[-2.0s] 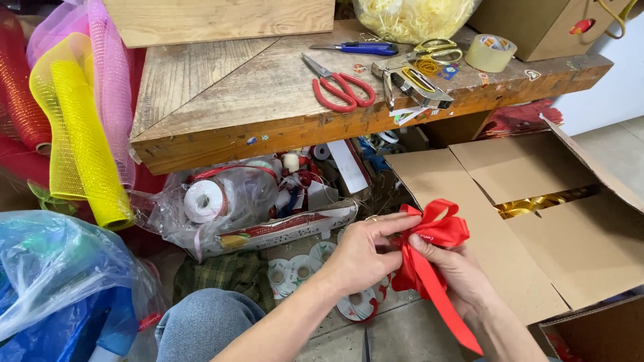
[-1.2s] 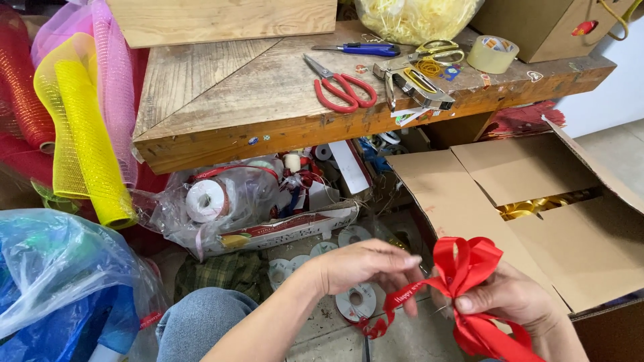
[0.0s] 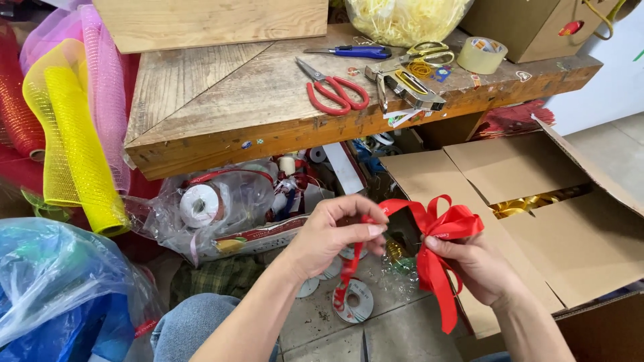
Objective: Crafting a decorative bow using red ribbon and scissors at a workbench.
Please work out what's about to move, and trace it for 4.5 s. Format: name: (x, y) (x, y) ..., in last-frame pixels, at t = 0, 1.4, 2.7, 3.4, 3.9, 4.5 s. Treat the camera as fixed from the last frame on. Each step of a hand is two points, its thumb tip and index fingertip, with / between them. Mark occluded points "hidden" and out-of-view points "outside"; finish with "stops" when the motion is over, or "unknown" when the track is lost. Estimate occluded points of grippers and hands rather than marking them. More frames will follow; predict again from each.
red ribbon bow: (438, 241) (422, 238) (462, 228) (458, 240) (435, 240) (430, 239)
left hand: (380, 230)/(383, 225) (397, 246)/(406, 221) (417, 289)/(426, 246) (393, 220)/(405, 222) (394, 249)/(406, 225) (396, 246)/(408, 219)
right hand: (427, 243)/(434, 242) (421, 233)/(408, 228) (454, 217)/(451, 213) (449, 244)/(442, 238) (427, 243)/(417, 239) (422, 236)/(412, 236)

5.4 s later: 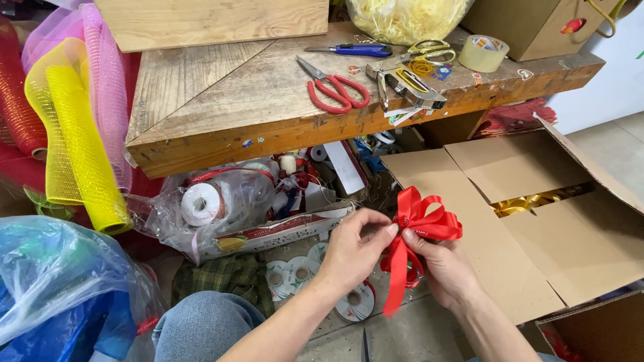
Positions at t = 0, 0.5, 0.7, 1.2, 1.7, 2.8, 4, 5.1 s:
red ribbon bow: (415, 234) (401, 228) (395, 227) (392, 229) (349, 202) (315, 190) (317, 188) (295, 175)
spool of gold tie wire: hidden hidden hidden hidden (406, 251) (397, 247) (387, 229) (384, 224)
left hand: (394, 228)/(393, 228) (402, 240)/(391, 229) (398, 234)/(389, 224) (391, 235)/(385, 224) (348, 205)/(339, 196) (315, 193)/(305, 188) (316, 189)/(308, 184) (293, 174)/(295, 164)
right hand: (405, 233)/(401, 228) (404, 219)/(396, 210) (398, 228)/(395, 216) (382, 230)/(389, 213) (570, 226)/(567, 225) (397, 230)/(399, 229) (387, 215)/(390, 209) (428, 269)/(410, 245)

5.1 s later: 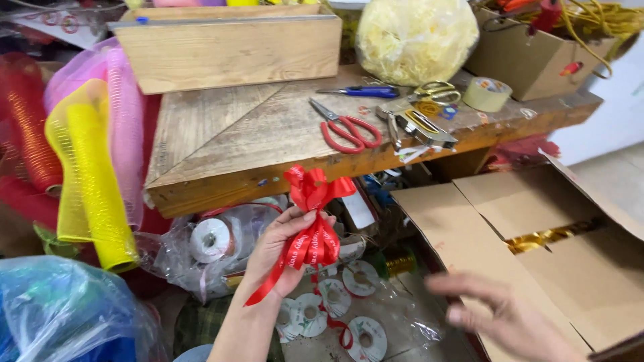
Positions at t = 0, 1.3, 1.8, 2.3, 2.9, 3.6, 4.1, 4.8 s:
red ribbon bow: (314, 216) (292, 217) (282, 211) (306, 211) (325, 217) (348, 232) (358, 239) (376, 253)
large red-handled scissors: hidden hidden hidden hidden (487, 288) (576, 333) (594, 321) (594, 321)
gold twist tie: hidden (332, 261) (332, 261) (354, 263) hidden hidden hidden (410, 311)
left hand: (312, 216)/(314, 205) (287, 218)/(280, 215) (279, 206)/(277, 199) (305, 212)/(297, 207) (325, 219)/(318, 209) (350, 233)/(344, 224) (358, 237)/(350, 230) (377, 255)/(370, 246)

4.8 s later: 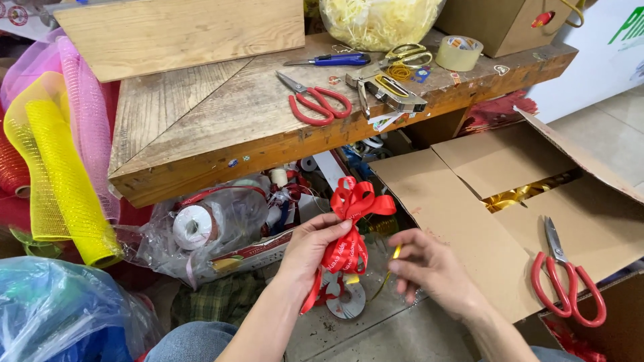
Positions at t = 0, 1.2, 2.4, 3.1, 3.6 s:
red ribbon bow: (350, 223) (369, 238) (381, 248) (378, 243) (382, 250)
gold twist tie: (386, 276) (377, 236) (381, 238) (380, 239) hidden
left hand: (350, 226)/(343, 217) (368, 239)/(360, 232) (376, 246)/(380, 241) (372, 233)/(372, 224) (376, 239)/(377, 232)
right hand: (391, 265)/(387, 247) (404, 245)/(403, 221) (401, 240)/(400, 232) (390, 250)/(390, 235) (388, 255)/(383, 249)

